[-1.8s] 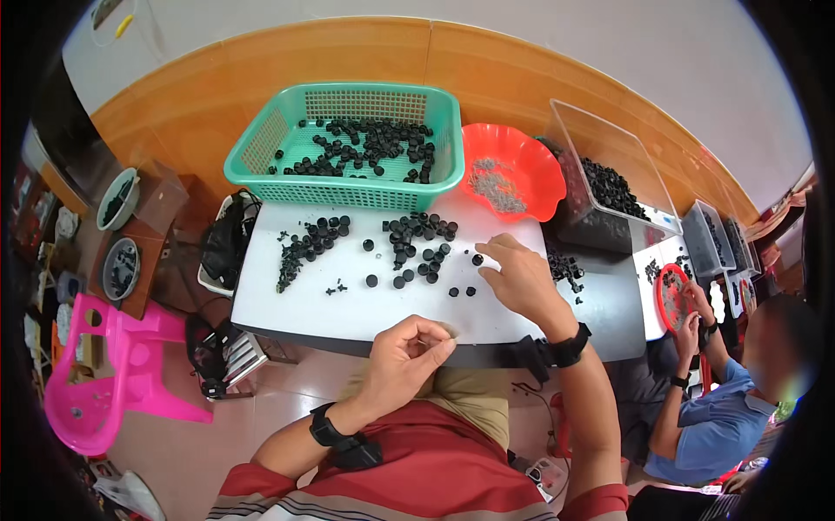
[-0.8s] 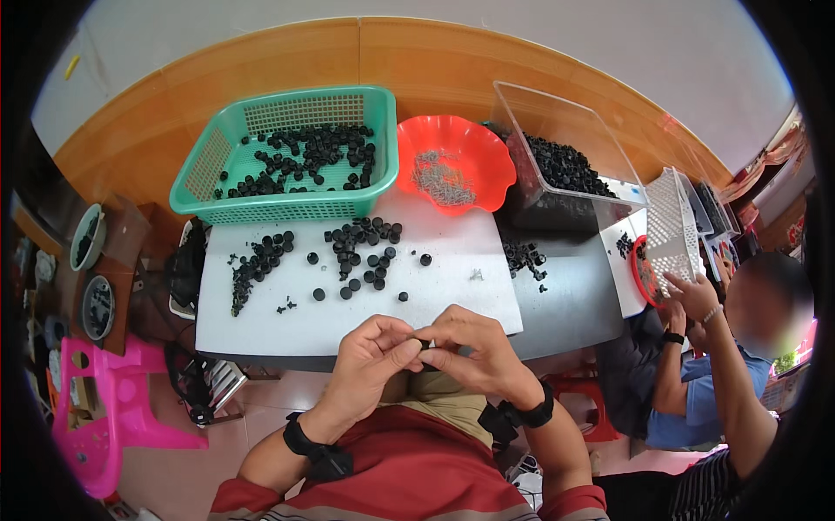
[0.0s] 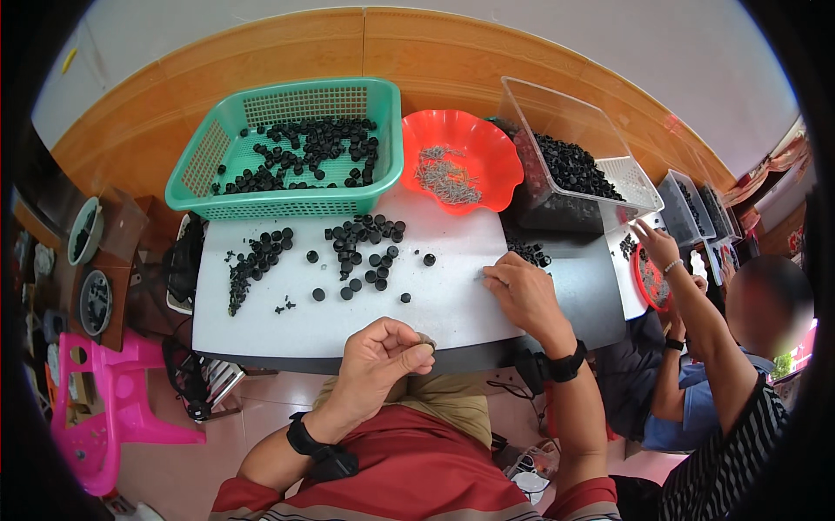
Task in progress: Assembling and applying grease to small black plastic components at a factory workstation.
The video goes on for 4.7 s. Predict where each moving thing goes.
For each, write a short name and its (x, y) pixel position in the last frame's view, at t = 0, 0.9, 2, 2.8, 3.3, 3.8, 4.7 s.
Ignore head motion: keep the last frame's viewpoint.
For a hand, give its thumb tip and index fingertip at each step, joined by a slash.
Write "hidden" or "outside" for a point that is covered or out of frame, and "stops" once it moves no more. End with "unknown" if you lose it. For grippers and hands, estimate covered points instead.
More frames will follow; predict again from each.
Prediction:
small black plastic insert: hidden (444, 342) (452, 350) (453, 350) (458, 348) (461, 353) (471, 346)
left hand: (422, 349)/(415, 339) (427, 345)/(436, 333) (431, 351)/(443, 340) (435, 341)/(442, 345) (441, 344)/(450, 338) (444, 348)/(460, 335) (429, 332)/(421, 314)
right hand: (490, 283)/(488, 272) (461, 344)/(461, 342) (450, 360)/(456, 342) (447, 362)/(452, 336) (453, 362)/(455, 334) (456, 362)/(464, 344) (461, 353)/(476, 340)

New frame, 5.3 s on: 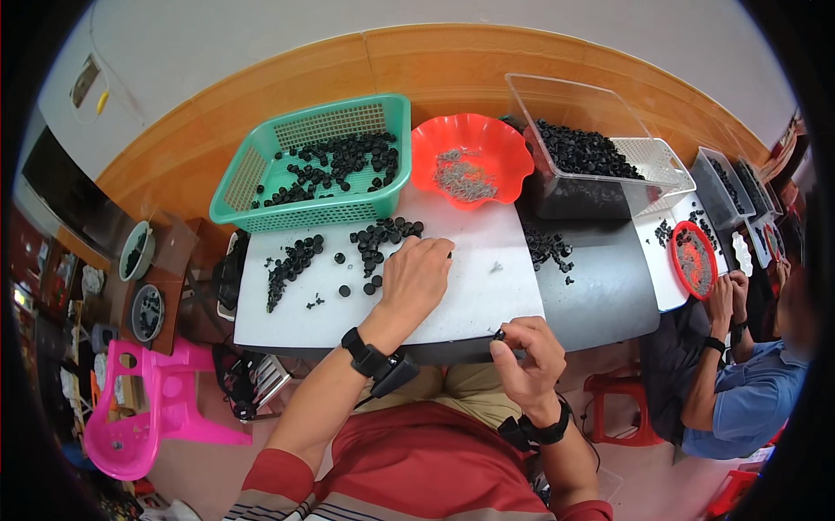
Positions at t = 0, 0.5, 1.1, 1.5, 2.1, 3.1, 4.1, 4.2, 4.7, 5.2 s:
small black plastic cap: (449, 254) (466, 292) (468, 325) (463, 325) (460, 332) (467, 338) (478, 342) (479, 342) stops
small black plastic insert: (500, 335) (507, 312) (490, 318) (487, 323) (468, 337) (473, 343) (479, 346) (481, 346) (485, 349) hidden
tiny metal spring: (492, 331) (498, 309) hidden hidden hidden hidden hidden hidden hidden hidden
left hand: (450, 263)/(448, 251) (469, 303)/(468, 284) (474, 336)/(474, 314) (447, 324)/(464, 312) (445, 333)/(456, 317) (452, 342)/(460, 325) (462, 345)/(470, 332) (463, 346)/(471, 333) (469, 354)/(478, 338) (470, 355)/(477, 343)
right hand: (493, 341)/(503, 328) (500, 323)/(505, 308) (483, 327)/(486, 309) (480, 333)/(486, 314) (464, 347)/(468, 325) (466, 353)/(473, 335) (472, 356)/(484, 338) (474, 354)/(485, 338) (477, 356)/(490, 341) (479, 357)/(488, 346)

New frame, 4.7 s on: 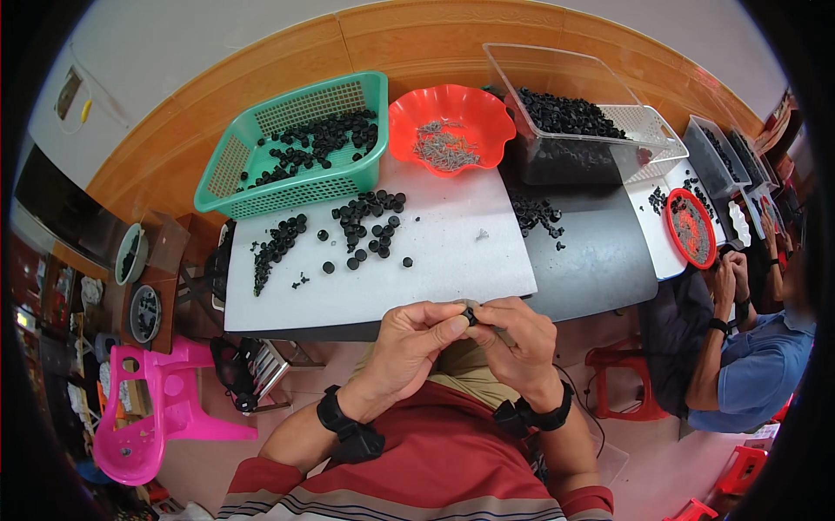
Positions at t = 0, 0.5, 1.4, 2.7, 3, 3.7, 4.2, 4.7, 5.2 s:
small black plastic cap: (470, 315) (469, 316) (430, 319) hidden hidden hidden hidden hidden hidden
left hand: (456, 325)/(465, 307) (458, 326)/(465, 313) (424, 325)/(422, 307) (383, 289)/(381, 278) (384, 293)/(381, 284) (390, 299)/(389, 291) (393, 302)/(391, 296) (399, 306)/(396, 298) (400, 307)/(398, 299)
right hand: (466, 327)/(477, 310) (467, 327)/(475, 315) (433, 336)/(423, 310) (422, 216)/(416, 210) (424, 222)/(420, 218) (415, 211)/(409, 207) (417, 224)/(413, 209) (431, 231)/(427, 220) (421, 217)/(413, 213)

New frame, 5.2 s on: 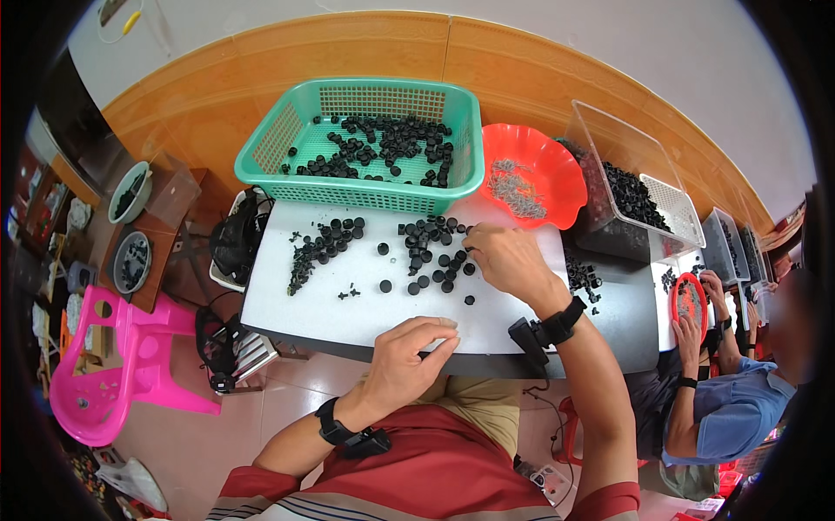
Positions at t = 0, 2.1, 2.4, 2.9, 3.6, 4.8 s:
right hand: (480, 253)/(472, 246) (482, 253)/(476, 242) (499, 263)/(497, 253) (501, 260)/(504, 251) (476, 236)/(459, 229) (458, 244)/(449, 228)

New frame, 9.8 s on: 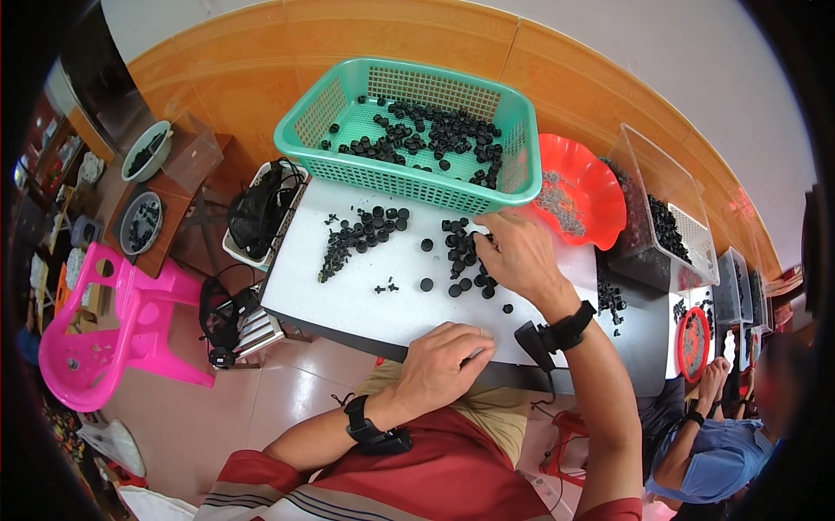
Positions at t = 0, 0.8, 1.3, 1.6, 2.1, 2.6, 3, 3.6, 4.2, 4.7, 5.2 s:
right hand: (485, 238)/(482, 227) (492, 238)/(489, 234) (495, 234)/(501, 241) (550, 268)/(550, 272) (552, 282)/(554, 286) (556, 274)/(560, 280) (516, 263)/(516, 259) (486, 248)/(471, 245) (483, 246)/(469, 241) (461, 244)/(461, 238) (463, 245)/(469, 246)

